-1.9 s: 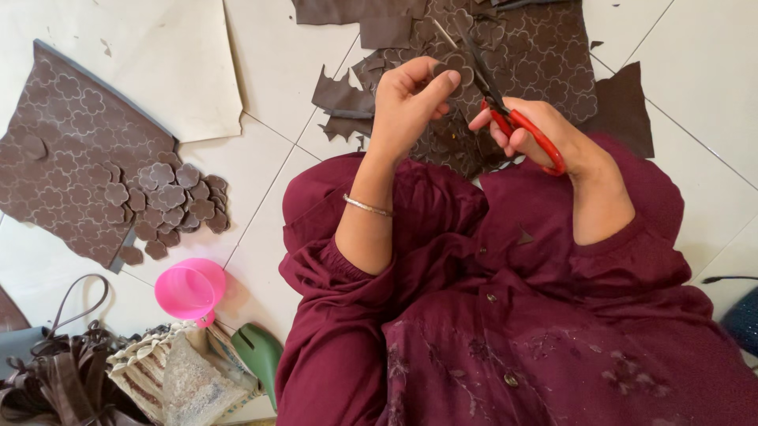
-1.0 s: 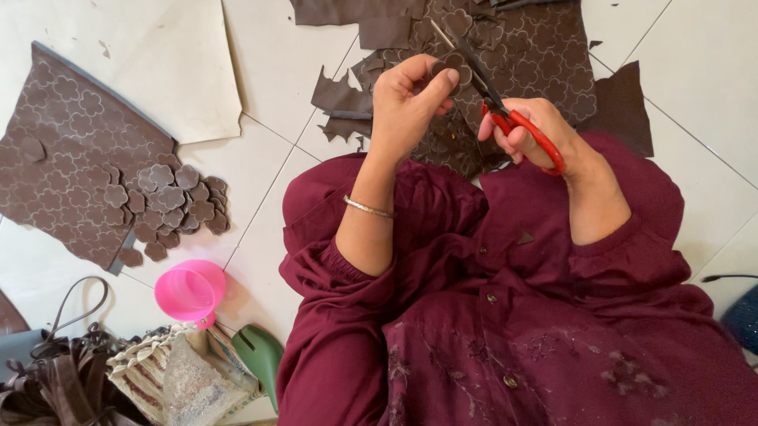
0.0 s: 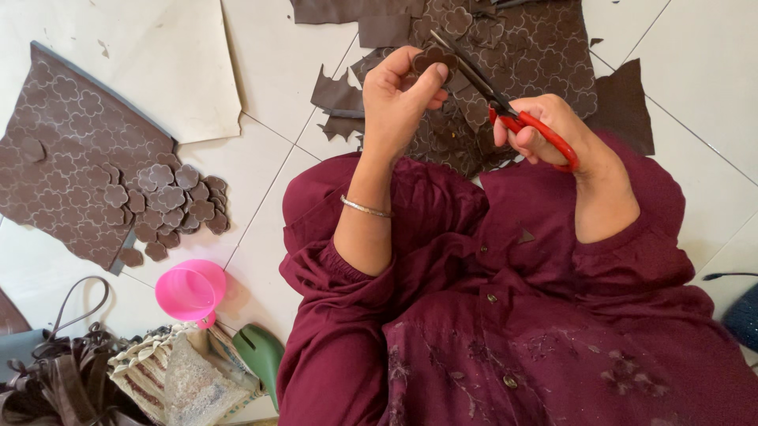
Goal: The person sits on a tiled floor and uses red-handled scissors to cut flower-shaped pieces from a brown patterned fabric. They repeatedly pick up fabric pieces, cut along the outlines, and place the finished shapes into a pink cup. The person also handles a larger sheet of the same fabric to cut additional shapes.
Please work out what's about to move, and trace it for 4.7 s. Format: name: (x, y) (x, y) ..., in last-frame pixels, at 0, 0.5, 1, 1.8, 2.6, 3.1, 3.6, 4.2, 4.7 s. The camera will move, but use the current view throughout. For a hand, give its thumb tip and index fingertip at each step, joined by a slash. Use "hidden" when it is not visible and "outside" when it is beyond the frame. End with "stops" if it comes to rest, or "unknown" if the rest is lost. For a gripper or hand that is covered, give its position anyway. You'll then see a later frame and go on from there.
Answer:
red-handled scissors: (503, 106) (499, 72) (511, 84) (617, 36) (624, 52) (541, 60) (608, 39) (487, 116) (488, 112)
brown flower-shaped cutout: (434, 63) (440, 34) (450, 49) hidden hidden hidden hidden hidden hidden
brown flower-patterned fabric strip: hidden hidden hidden hidden hidden (488, 101) (505, 51) (443, 27) (458, 24)
left hand: (441, 66)/(440, 68) (445, 46)/(443, 41) (444, 56)/(455, 62) (119, 166)/(59, 176) (470, 109)/(470, 100) (505, 122)/(503, 107) (464, 80)/(467, 68) (441, 56)/(429, 35) (451, 53)/(439, 30)
right hand: (520, 138)/(506, 145) (507, 96)/(480, 98) (520, 103)/(498, 117) (673, 34)/(569, 59) (620, 37)/(565, 61) (508, 84)/(523, 74) (560, 49)/(568, 46) (471, 133)/(468, 131) (475, 131)/(472, 129)

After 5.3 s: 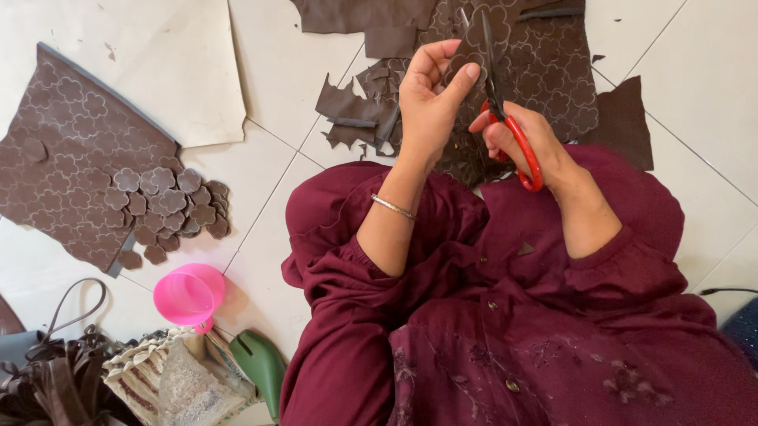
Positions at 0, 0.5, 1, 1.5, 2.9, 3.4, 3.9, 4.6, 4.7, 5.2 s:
red-handled scissors: (497, 108) (501, 105) (507, 103) (517, 104) (523, 118) (523, 119) (518, 109) (506, 117) stops
brown flower-patterned fabric strip: (481, 40) (482, 39) (482, 37) (480, 43) (460, 51) (457, 49) (444, 64) (427, 84) stops
left hand: (473, 67)/(463, 45) (472, 68)/(461, 42) (471, 63)/(462, 35) (473, 67)/(466, 39) (470, 88)/(460, 53) (463, 85)/(451, 55) (463, 83)/(458, 67) (479, 89)/(474, 88) stops
right hand: (488, 126)/(479, 130) (499, 122)/(492, 135) (502, 119)/(499, 133) (508, 122)/(514, 135) (516, 134)/(529, 150) (519, 132)/(531, 152) (514, 123)/(494, 131) (506, 135)/(493, 142) (512, 136)/(497, 144) (510, 132)/(505, 147)

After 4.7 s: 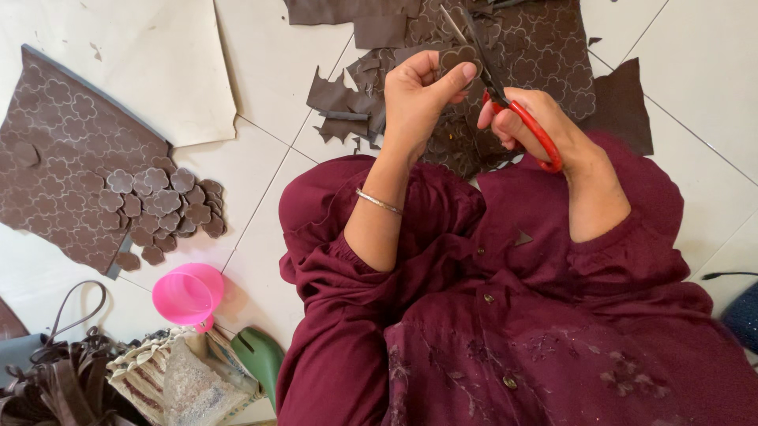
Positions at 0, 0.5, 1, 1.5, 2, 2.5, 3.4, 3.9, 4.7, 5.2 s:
red-handled scissors: (497, 97) (499, 94) (513, 77) (515, 74) (532, 65) (494, 100) (494, 98) (497, 104) (506, 108) (498, 112)
brown flower-shaped cutout: (458, 64) (455, 62) (448, 65) (471, 72) (474, 83) (460, 68) (456, 65) (461, 71) (456, 73) (451, 74)
left hand: (470, 66)/(464, 67) (465, 65)/(463, 63) (451, 66)/(463, 51) (466, 76)/(466, 63) (475, 88)/(469, 73) (466, 70)/(455, 58) (464, 70)/(455, 52) (471, 77)/(461, 61) (463, 76)/(449, 60) (460, 79)/(445, 63)
right hand: (502, 116)/(489, 127) (501, 111)/(497, 130) (506, 91)/(493, 103) (492, 95)/(496, 94) (520, 75)/(499, 80) (487, 115)/(469, 115) (496, 111)/(487, 127) (512, 124)/(484, 135) (513, 130)/(513, 140) (505, 132)/(507, 145)

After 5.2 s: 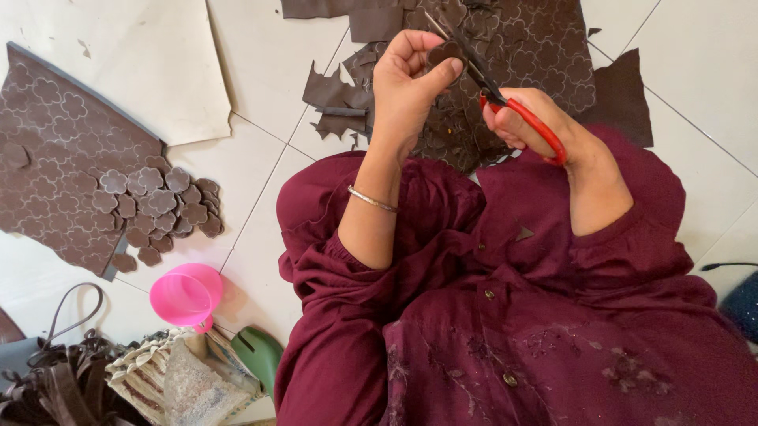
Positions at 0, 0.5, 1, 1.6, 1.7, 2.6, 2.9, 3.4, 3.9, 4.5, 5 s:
red-handled scissors: (495, 95) (494, 94) (505, 74) (499, 84) (491, 91) (500, 98) (501, 92) (494, 97) (493, 94) (529, 58) (532, 57)
brown flower-shaped cutout: (447, 57) (446, 59) (458, 61) (451, 66) (451, 67) (453, 71) (447, 66) (455, 68) (457, 67) (474, 74) (479, 75)
left hand: (456, 62)/(440, 46) (455, 59)/(439, 46) (459, 61)/(440, 47) (464, 61)/(459, 43) (463, 62)/(456, 45) (464, 69)/(451, 50) (458, 65)/(444, 53) (461, 63)/(443, 56) (462, 65)/(443, 56) (471, 71)/(458, 71) (463, 67)/(474, 68)
right hand: (502, 115)/(504, 131) (499, 109)/(506, 130) (484, 96)/(486, 93) (495, 103)/(472, 102) (490, 114)/(468, 111) (513, 116)/(497, 135) (516, 106)/(492, 125) (492, 119)/(477, 117) (500, 109)/(487, 130) (498, 84)/(496, 77) (501, 85)/(504, 83)

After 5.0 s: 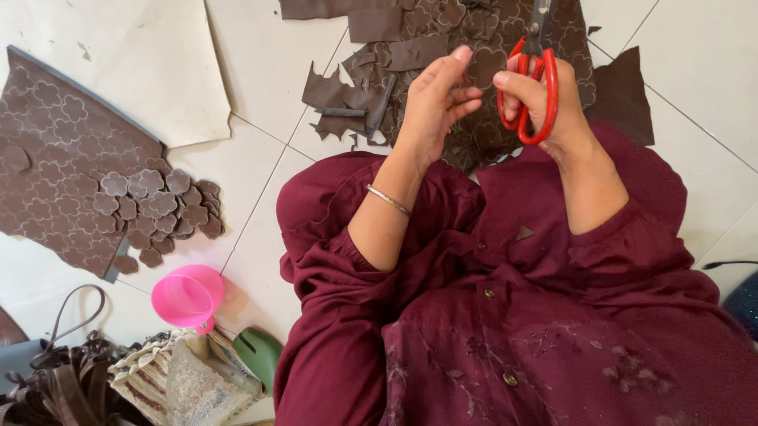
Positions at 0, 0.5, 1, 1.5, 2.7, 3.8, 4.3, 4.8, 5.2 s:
red-handled scissors: (533, 47) (559, 26) (590, 16) (594, 18) (564, 27) (470, 88) stops
brown flower-patterned fabric strip: (417, 52) (417, 52) (417, 52) (417, 52) (481, 65) (444, 35) stops
brown flower-shaped cutout: (478, 67) (362, 25) hidden hidden hidden hidden hidden hidden hidden
left hand: (463, 59)/(474, 61) (352, 40)/(346, 24) (115, 199)/(106, 193) (397, 40)/outside (471, 82)/(473, 73) (439, 48)/(427, 21) stops
right hand: (501, 76)/(505, 74) (529, 43)/(523, 50) (563, 11)/(561, 19) (565, 7)/(567, 15) (499, 50)/(517, 38) (472, 112)/(457, 113) (478, 109)/(469, 123) (476, 106)/(475, 125) (477, 103)/(479, 127)

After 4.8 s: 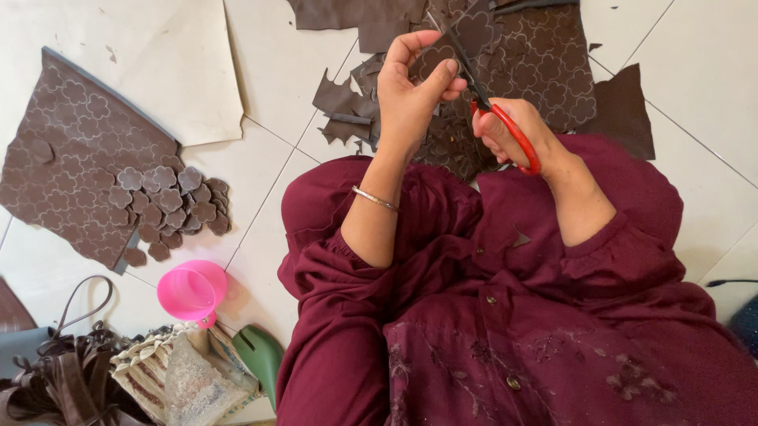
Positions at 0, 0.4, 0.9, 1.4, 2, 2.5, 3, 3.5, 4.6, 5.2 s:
red-handled scissors: (482, 101) (484, 101) (481, 106) (493, 98) (486, 104) (487, 100) (493, 106) (493, 111) (486, 107) (515, 79)
brown flower-patterned fabric strip: (450, 51) (450, 51) (439, 61) (438, 74) (447, 72) (451, 69) (449, 73) (444, 75) (445, 75) (470, 114)
left hand: (450, 63)/(437, 36) (451, 63)/(438, 37) (446, 69)/(431, 43) (456, 79)/(449, 71) (459, 79)/(454, 78) (462, 75)/(441, 89) (456, 72)/(454, 78) (456, 73)/(450, 82) (458, 69)/(456, 77) (482, 124)/(472, 122)
right hand: (485, 117)/(484, 137) (486, 115)/(489, 139) (483, 118)/(489, 147) (486, 115)/(471, 113) (475, 128)/(469, 117) (498, 124)/(471, 123) (512, 125)/(492, 140) (506, 136)/(488, 144) (500, 128)/(481, 139) (488, 105)/(494, 103)

